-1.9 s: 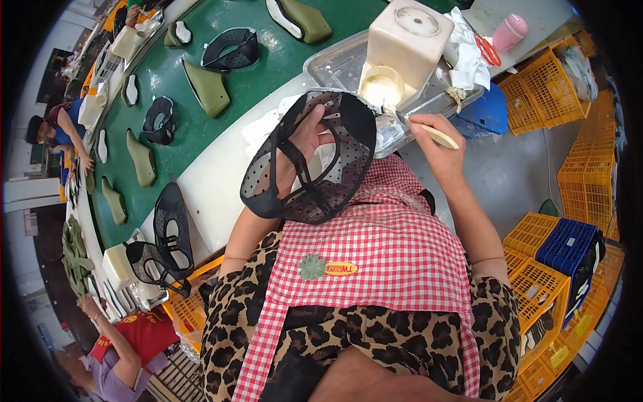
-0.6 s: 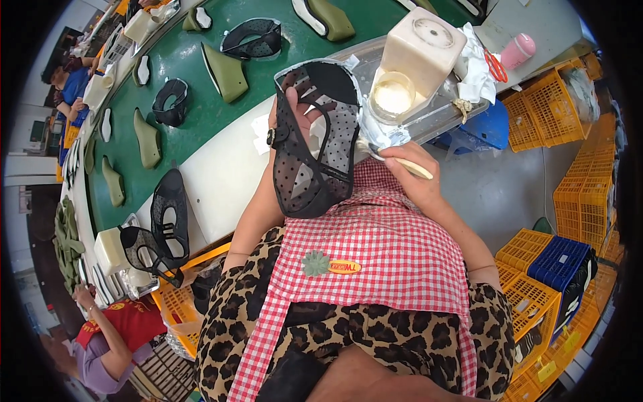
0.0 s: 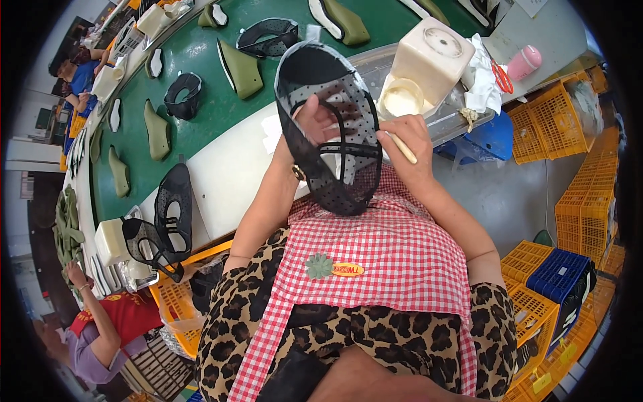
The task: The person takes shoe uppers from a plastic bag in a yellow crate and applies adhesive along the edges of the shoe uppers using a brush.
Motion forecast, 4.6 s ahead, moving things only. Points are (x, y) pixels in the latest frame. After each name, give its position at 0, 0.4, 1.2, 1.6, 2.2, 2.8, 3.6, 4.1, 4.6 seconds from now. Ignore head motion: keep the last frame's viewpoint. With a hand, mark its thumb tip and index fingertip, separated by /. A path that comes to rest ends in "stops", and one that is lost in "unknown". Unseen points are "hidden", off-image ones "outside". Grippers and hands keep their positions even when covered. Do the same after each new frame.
wooden-handled glue brush: (397, 143) (404, 119) (393, 136) (403, 157) (416, 154) (393, 140) (386, 161) (388, 158) (384, 171)
black dotted mesh shoe upper: (330, 129) (334, 124) (324, 126) (311, 126) (290, 130) (300, 121) (316, 133) (328, 171) (331, 167)
left hand: (313, 93)/(338, 86) (316, 96)/(337, 93) (302, 97)/(329, 91) (293, 102)/(317, 94) (264, 106)/(307, 115) (268, 98)/(318, 101) (281, 128)/(339, 110) (316, 161)/(357, 123) (312, 166)/(345, 115)
right hand: (382, 134)/(383, 126) (393, 123)/(392, 107) (384, 138)/(383, 124) (395, 157)/(394, 146) (408, 157)/(408, 149) (385, 142)/(385, 130) (377, 163)/(375, 155) (378, 159)/(376, 151) (374, 174)/(369, 169)

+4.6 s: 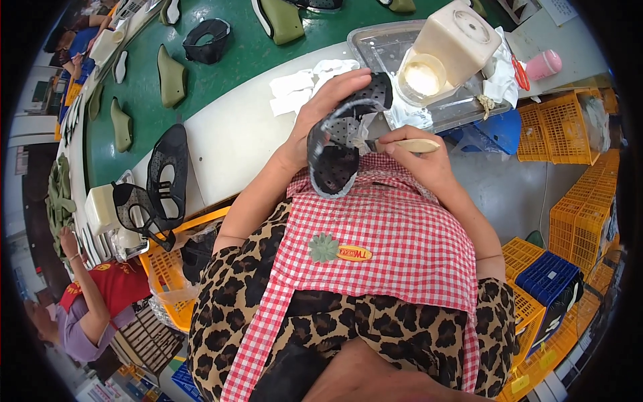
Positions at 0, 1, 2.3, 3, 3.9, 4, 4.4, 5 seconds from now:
wooden-handled glue brush: (400, 146) (413, 116) (399, 73) (395, 101) (406, 66) (412, 63) (396, 53) (390, 74)
black dotted mesh shoe upper: (342, 136) (284, 90) (328, 104) (156, 90) stops
black dotted mesh shoe upper: (168, 173) (168, 173) (168, 173) (168, 173) (256, 112) (302, 104) (339, 139) (338, 144)
left hand: (332, 130)/(368, 80) (259, 83)/(307, 61) (242, 128)/(249, 120) (125, 137)/(129, 141) (200, 101)/(194, 96) (235, 89)/(228, 81) (321, 84)/(317, 73) (349, 110)/(378, 88)
right hand: (389, 148)/(384, 141) (399, 118)/(392, 109) (395, 88)/(374, 68) (393, 112)/(380, 98) (384, 94)/(382, 70) (388, 87)/(386, 62) (381, 84)/(377, 55) (381, 90)/(373, 76)

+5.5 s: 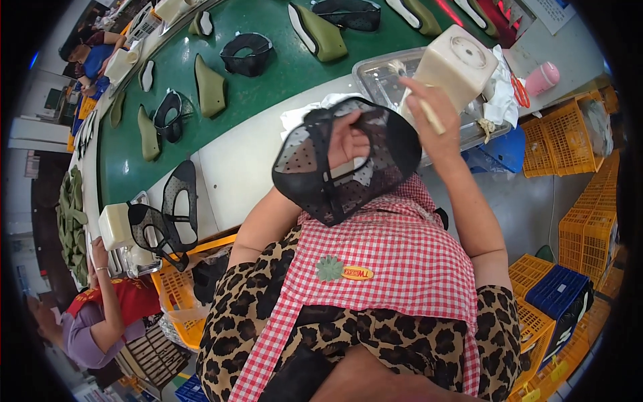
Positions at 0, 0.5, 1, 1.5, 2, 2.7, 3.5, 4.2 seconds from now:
wooden-handled glue brush: (419, 100) (445, 120) (446, 125) (426, 140) (432, 134) (441, 141) (436, 162) (418, 162)
black dotted mesh shoe upper: (345, 161) (338, 162) (348, 181) (346, 186) (339, 183) (343, 165) (346, 151) (364, 135)
left hand: (356, 112)/(375, 118) (350, 120)/(367, 129) (378, 146)/(390, 152) (374, 141)/(385, 142) (373, 128)/(381, 123) (366, 109)/(375, 102) (352, 89)/(360, 81) (362, 93)/(355, 65)
right hand: (407, 102)/(404, 87) (438, 117)/(438, 111) (436, 125)/(433, 120) (420, 144)/(419, 136) (424, 136)/(423, 129) (437, 141)/(437, 134) (430, 161)/(428, 154) (402, 150)/(408, 144)

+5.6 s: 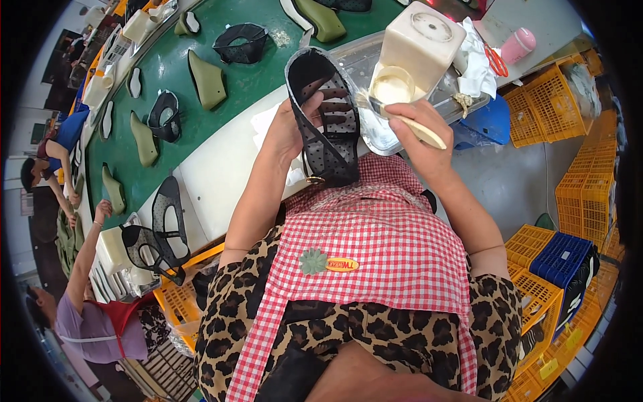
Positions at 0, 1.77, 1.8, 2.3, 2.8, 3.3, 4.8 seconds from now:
wooden-handled glue brush: (404, 122) (381, 140) (383, 140) (384, 139) (386, 140) (382, 152) (377, 181)
black dotted mesh shoe upper: (323, 117) (285, 106) (285, 106) (288, 101) (312, 114) (316, 134) (316, 144)
left hand: (320, 91)/(329, 76) (263, 87)/(312, 88) (263, 87)/(312, 88) (263, 81)/(319, 83) (285, 97)/(344, 90) (288, 115)/(344, 95) (302, 140)/(326, 94)
right hand: (390, 123)/(391, 111) (376, 141)/(376, 131) (377, 140)/(377, 131) (379, 139)/(378, 131) (377, 140)/(378, 132) (374, 154)/(373, 146) (370, 189)/(362, 182)

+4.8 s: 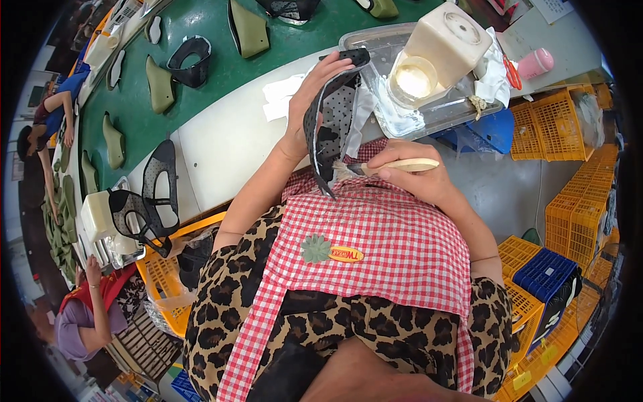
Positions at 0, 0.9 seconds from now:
wooden-handled glue brush: (390, 166) (426, 90)
black dotted mesh shoe upper: (334, 119) (300, 83)
left hand: (323, 111)/(349, 70) (257, 64)/(308, 45)
right hand: (382, 173)/(375, 164) (395, 123)/(412, 83)

